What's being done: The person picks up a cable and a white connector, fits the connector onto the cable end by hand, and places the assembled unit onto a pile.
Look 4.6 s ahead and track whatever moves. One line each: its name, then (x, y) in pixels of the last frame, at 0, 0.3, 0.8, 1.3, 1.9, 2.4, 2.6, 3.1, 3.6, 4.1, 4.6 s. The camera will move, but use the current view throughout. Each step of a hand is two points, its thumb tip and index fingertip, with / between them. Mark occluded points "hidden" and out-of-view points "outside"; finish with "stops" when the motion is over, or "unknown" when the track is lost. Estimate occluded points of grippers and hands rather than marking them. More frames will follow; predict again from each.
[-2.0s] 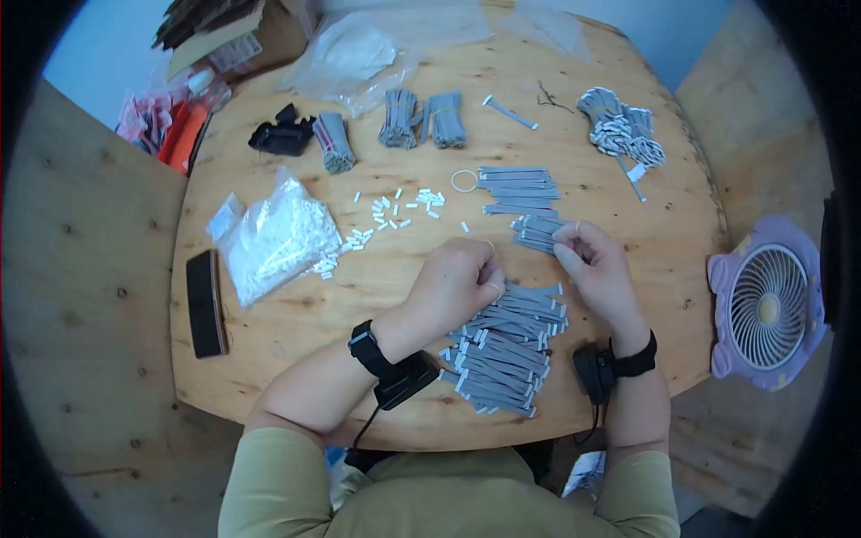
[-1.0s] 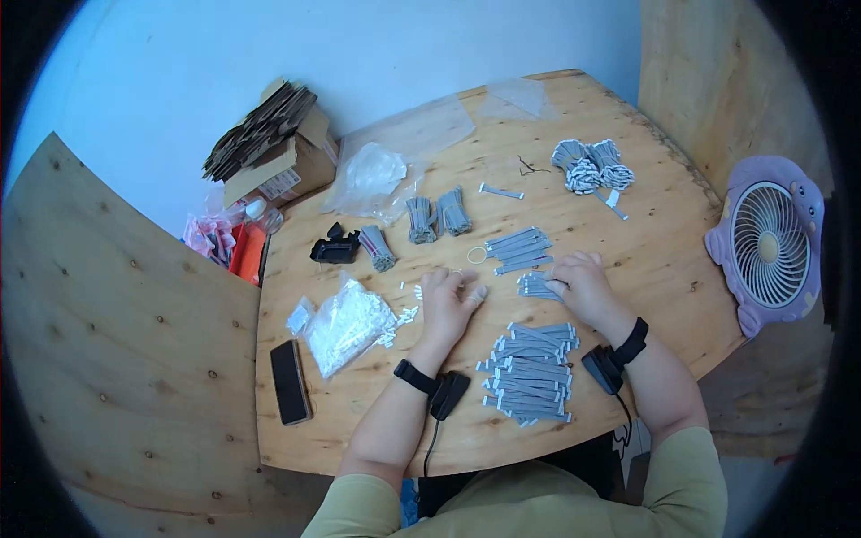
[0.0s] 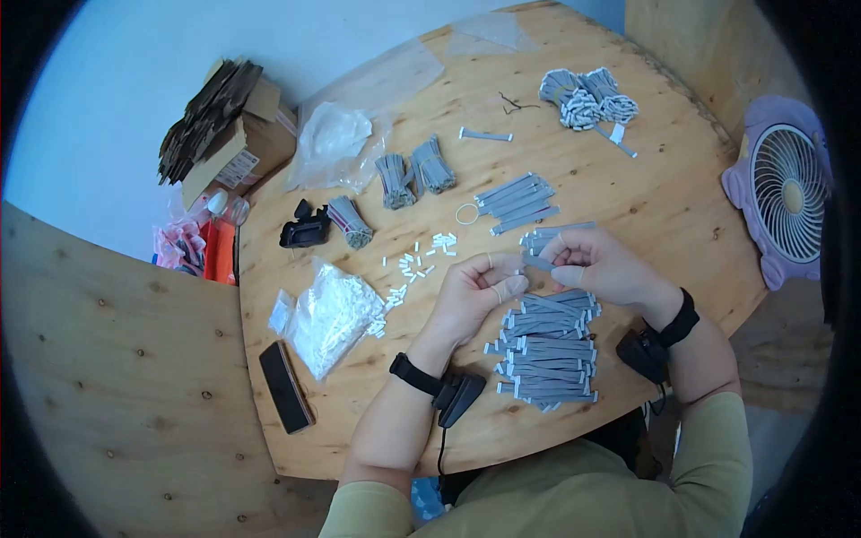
right hand: (558, 276)/(545, 267) (553, 285)/(546, 278) (547, 287)/(549, 288) (544, 282)/(549, 283) (545, 278)/(548, 281) (542, 281)/(545, 283) (541, 280)/(540, 280) (544, 277)/(546, 278) (542, 286)/(546, 285) stops

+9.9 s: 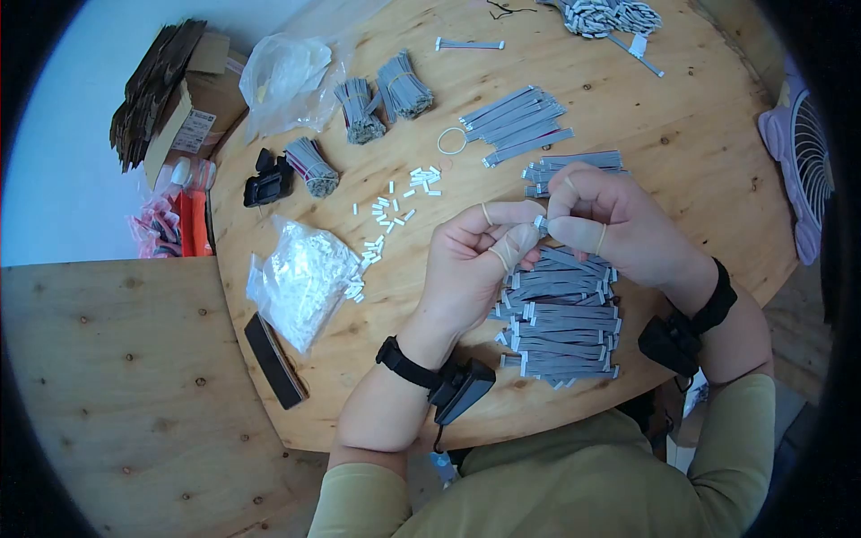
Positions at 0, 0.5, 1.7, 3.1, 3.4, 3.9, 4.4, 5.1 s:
grey ribbon cable: (546, 229) (546, 231) (529, 211) hidden hidden hidden hidden hidden
grey ribbon cable: hidden hidden hidden (550, 233) (549, 232) (548, 229) (546, 228) (556, 198)
left hand: (527, 233)/(533, 211) (530, 238)/(537, 214) (486, 200)/(489, 197) (519, 222)/(536, 229) (520, 223)/(537, 230) (519, 223)/(536, 226) (521, 222)/(537, 222) (430, 188)/(425, 184)
right hand: (557, 227)/(565, 231) (556, 229)/(564, 232) (571, 224)/(560, 205) (564, 242)/(564, 242) (563, 242)/(561, 244) (563, 238)/(563, 243) (559, 237)/(559, 242) (558, 208)/(566, 212)

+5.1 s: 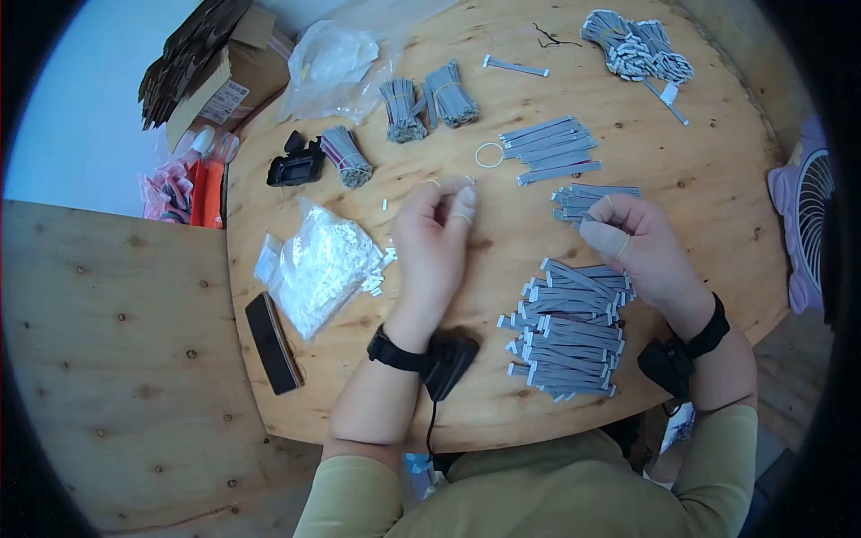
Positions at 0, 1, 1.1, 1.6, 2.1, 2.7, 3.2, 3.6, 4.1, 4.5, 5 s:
grey ribbon cable: (587, 222) (573, 252) (573, 251) (579, 258) (581, 260) (578, 261) (580, 253) stops
small white connector: hidden (555, 243) (560, 248) (567, 256) (569, 258) (570, 260) (570, 253) stops
left hand: (470, 195)/(465, 191) (543, 245)/(554, 230) (546, 249)/(559, 236) (550, 258)/(564, 246) (554, 259)/(565, 247) (561, 272)/(566, 249) (561, 263)/(564, 244) stops
right hand: (587, 231)/(593, 235) (586, 256)/(587, 257) (584, 262)/(586, 263) (583, 270)/(585, 270) (587, 272)/(590, 270) (586, 271)/(590, 269) (584, 262)/(588, 268) (581, 259)/(582, 265) (580, 257)/(580, 263) (578, 260)/(579, 266) (586, 251)/(583, 252)

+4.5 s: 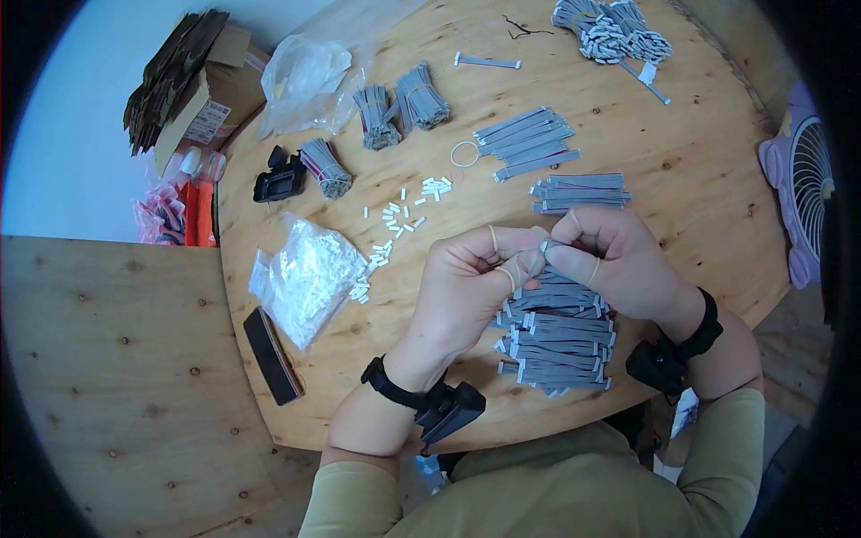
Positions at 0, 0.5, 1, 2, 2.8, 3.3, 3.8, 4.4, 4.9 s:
right hand: (554, 256)/(556, 262) (561, 245)/(559, 247) (567, 252)/(575, 256) (567, 252)/(574, 256) (567, 253)/(574, 257) (567, 249)/(576, 255) (568, 250)/(579, 254) (565, 254)/(575, 260) (562, 249)/(569, 253)

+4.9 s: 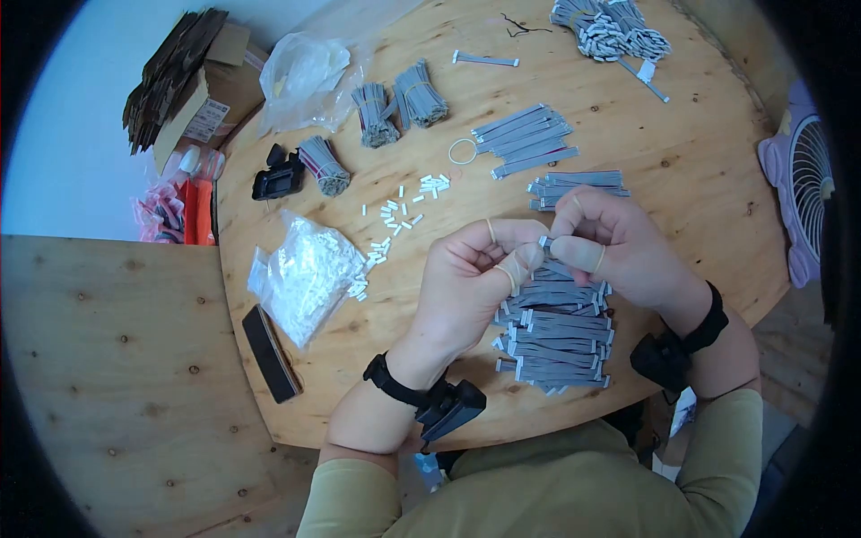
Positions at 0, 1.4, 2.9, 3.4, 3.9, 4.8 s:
grey ribbon cable: (549, 249) (562, 268) hidden hidden hidden hidden
small white connector: (543, 241) (524, 257) hidden hidden hidden hidden
grey ribbon cable: hidden (553, 211) (591, 224) (556, 286) (542, 298) (552, 300)
left hand: (533, 254)/(537, 233) (418, 201)/(417, 199) (475, 222)/(470, 211) (519, 303)/(531, 288) stops
right hand: (559, 246)/(566, 250) (572, 201)/(573, 190) (583, 236)/(581, 220) (565, 294)/(566, 287) (556, 304)/(555, 294) (565, 303)/(569, 295)

